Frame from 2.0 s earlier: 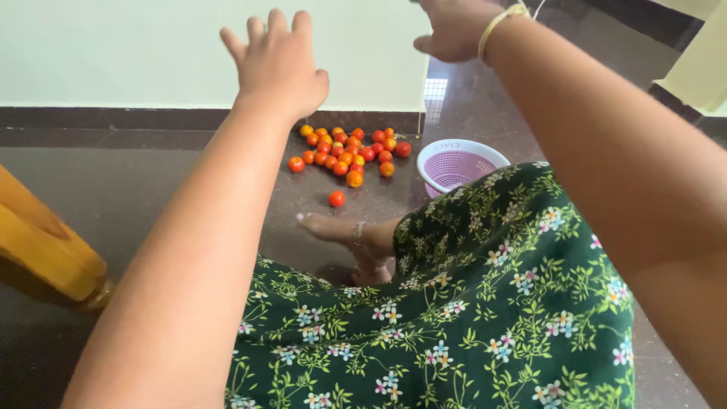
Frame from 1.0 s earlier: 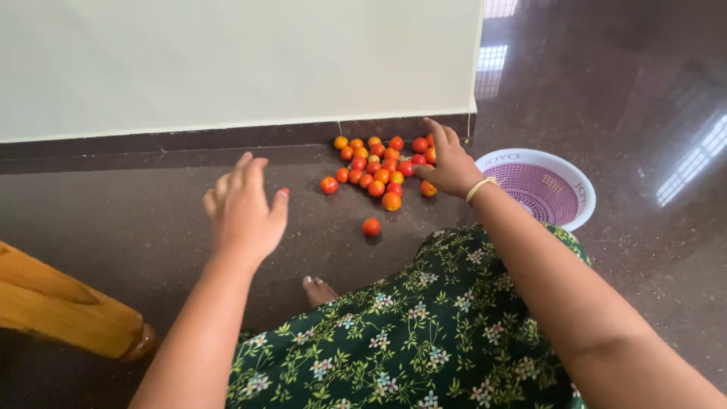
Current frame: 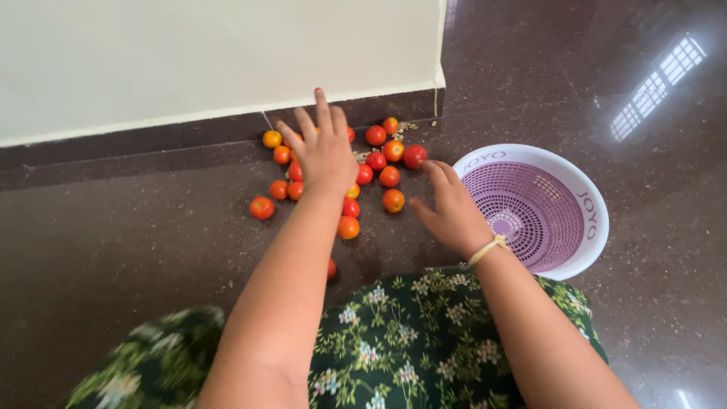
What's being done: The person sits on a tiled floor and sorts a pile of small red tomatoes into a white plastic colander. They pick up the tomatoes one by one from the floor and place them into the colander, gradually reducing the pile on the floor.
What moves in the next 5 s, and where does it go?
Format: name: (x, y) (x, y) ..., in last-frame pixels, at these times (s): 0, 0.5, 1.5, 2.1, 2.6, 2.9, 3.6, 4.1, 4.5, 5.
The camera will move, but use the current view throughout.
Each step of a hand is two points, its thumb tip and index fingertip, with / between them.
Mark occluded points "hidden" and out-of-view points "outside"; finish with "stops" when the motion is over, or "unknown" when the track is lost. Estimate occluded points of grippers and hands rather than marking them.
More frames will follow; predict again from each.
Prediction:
white and purple plastic colander: (529, 211) (529, 211) (529, 211) (529, 211) (529, 211) (529, 211) (500, 203) (446, 183) (454, 188) (412, 191)
left hand: (337, 148)/(332, 105) (339, 210)/(317, 170) (401, 396)/(397, 381) (405, 380)/(383, 353) (290, 259)/(295, 254) (309, 287)/(307, 268) (221, 309)/(228, 304) (363, 348)/(353, 320) (344, 303)/(336, 296) (323, 285)/(325, 265)
right hand: (413, 203)/(424, 161) (440, 227)/(447, 195) (347, 156)/(347, 97) (308, 142)/(297, 85) (333, 150)/(333, 107) (354, 161)/(355, 133) (435, 221)/(441, 203) (420, 227)/(411, 210) (419, 232)/(433, 214) (377, 212)/(379, 189)

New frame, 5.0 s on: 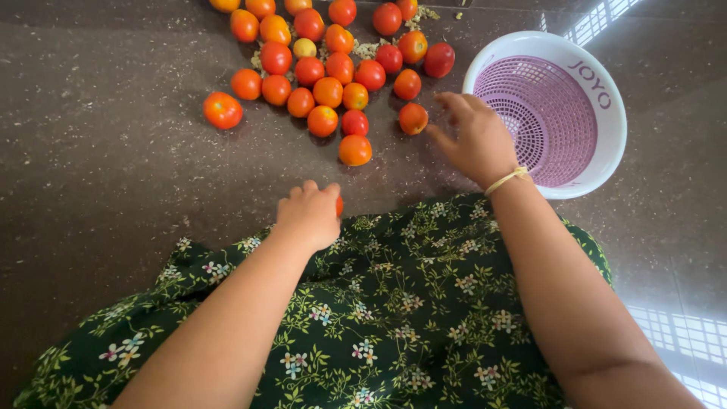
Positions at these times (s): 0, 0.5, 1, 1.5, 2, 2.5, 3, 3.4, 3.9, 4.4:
red tomato: (337, 206) (342, 163) (294, 139) (355, 172) (404, 164) (445, 158) (479, 152) stops
orange-red tomato: (356, 150) (356, 150) (356, 150) (356, 150) (356, 150) (356, 150) (366, 177) (376, 166) (376, 146) (399, 125)
left hand: (331, 220)/(331, 193) (334, 149)/(338, 151) (260, 106)/(300, 144) (352, 174)/(342, 162) (314, 163)/(295, 154) (323, 188)/(307, 164) (326, 191)/(312, 165) (325, 190)/(310, 166) (341, 178)/(324, 162) (335, 183)/(320, 167)
right hand: (431, 132)/(439, 97) (445, 116)/(458, 85) (428, 123)/(440, 93) (346, 196)/(345, 148) (476, 131)/(476, 123) (457, 101)/(469, 101) (371, 196)/(353, 157) (370, 191)/(371, 152) (367, 174)/(374, 125) (406, 119)/(388, 104)

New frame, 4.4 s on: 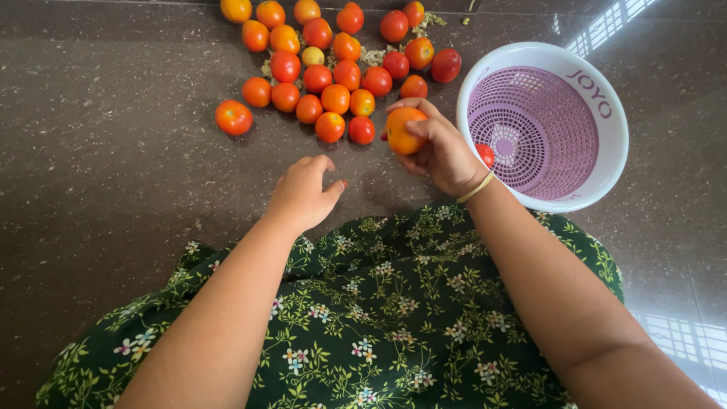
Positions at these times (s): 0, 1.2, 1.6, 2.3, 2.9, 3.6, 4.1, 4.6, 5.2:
orange-red tomato: (406, 130) (488, 121) stops
orange-red tomato: (420, 124) (420, 124) (414, 121) (401, 131) (403, 128) (517, 112) (513, 141) stops
red and yellow tomato: (361, 131) (361, 131) (361, 131) (361, 131) (361, 131) (361, 131) (361, 131) (376, 156) (413, 91)
right hand: (413, 124)/(395, 109) (486, 100)/(488, 97) (403, 167)/(403, 115) (401, 162)/(402, 110) (399, 162)/(393, 115) (494, 120)/(524, 107) (439, 104)/(448, 70) (376, 171)/(372, 140) (403, 108)/(418, 77)

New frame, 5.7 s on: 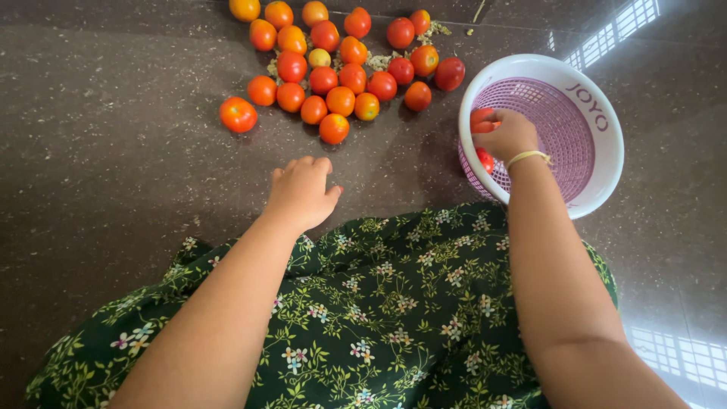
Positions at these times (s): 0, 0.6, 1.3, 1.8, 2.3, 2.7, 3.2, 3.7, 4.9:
red and yellow tomato: (484, 128) (488, 151) stops
orange-red tomato: (334, 128) (334, 128) (334, 128) (334, 128) (334, 128) (334, 128) (334, 128) (362, 153) (513, 92)
left hand: (338, 192)/(326, 172) (306, 144)/(288, 122) (189, 121)/(110, 80) (403, 30)/outside (365, 154)/(364, 113) (313, 113)/(300, 96) (275, 109)/(255, 92) (267, 118)/(248, 94) (268, 121)/(244, 110)
right hand: (476, 140)/(487, 123) (512, 118)/(508, 105) (568, 151)/(554, 128) (673, 139)/(664, 118) (660, 126)/(655, 96) (448, 122)/(442, 101) (361, 169)/(354, 132) (360, 171)/(357, 136) (529, 82)/(506, 83)

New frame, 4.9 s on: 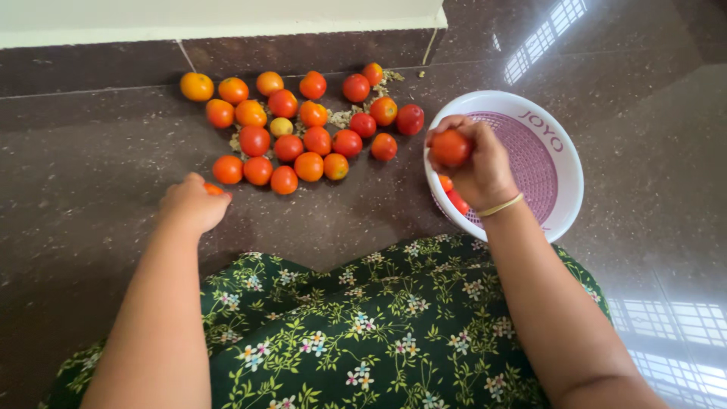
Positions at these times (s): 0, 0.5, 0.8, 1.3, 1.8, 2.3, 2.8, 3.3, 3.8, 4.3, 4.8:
orange-red tomato: (451, 148) (487, 192) (490, 186) stops
large red tomato: (212, 191) (212, 195) (213, 197) (212, 204) (237, 196) (312, 195) (433, 146) (481, 190) (466, 178) stops
orange-red tomato: (228, 169) (228, 169) (228, 169) (228, 169) (228, 169) (228, 169) (228, 169) (228, 169) (235, 184) (241, 197) (261, 168)
left hand: (230, 197)/(205, 190) (219, 200)/(193, 182) (193, 189)/(185, 176) (225, 216)/(198, 188) (233, 176)/(240, 203) (298, 168)/(319, 207) (261, 181)/(248, 164) (243, 201)/(232, 165) (243, 203)/(236, 174) (249, 209)/(237, 185) (243, 151)/(267, 160)
right hand: (466, 125)/(446, 129) (471, 188)/(480, 174) (479, 187)/(488, 167) (470, 174)/(482, 161) (463, 152)/(471, 141) (350, 209)/(352, 153) (404, 160)/(412, 140) (461, 182)/(482, 161) (467, 186)/(471, 168) (474, 169)/(477, 150) (442, 136)/(450, 121)

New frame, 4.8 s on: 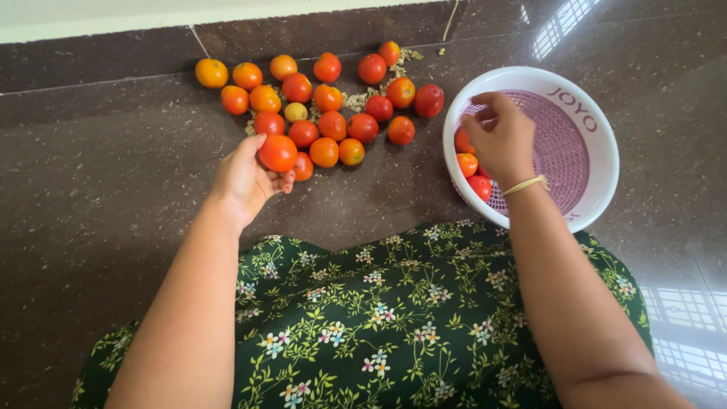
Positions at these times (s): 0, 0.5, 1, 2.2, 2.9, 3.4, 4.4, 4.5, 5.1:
orange-red tomato: (277, 152) (343, 159) (465, 118) (524, 190) (524, 190) (524, 190) hidden hidden hidden
red tomato: (301, 167) (301, 167) (301, 167) (299, 184) (324, 187) (365, 178) (498, 187) stops
orange tomato: (324, 152) (324, 152) (324, 152) (324, 152) (324, 152) (324, 152) (315, 168) (311, 168) (303, 185)
left hand: (259, 135)/(284, 144) (327, 146)/(347, 152) (288, 174)/(284, 156) (301, 196)/(294, 175) (322, 167)/(329, 191) (343, 158)/(356, 185) (318, 200)/(317, 169) (315, 197)/(313, 166) (305, 200)/(304, 169)
right hand: (465, 118)/(474, 101) (374, 178)/(376, 127) (461, 105)/(455, 104) (502, 164)/(502, 153) (419, 137)/(422, 130) (358, 207)/(359, 162) (491, 192)/(517, 150) (494, 195)/(516, 153) (504, 186)/(523, 161)

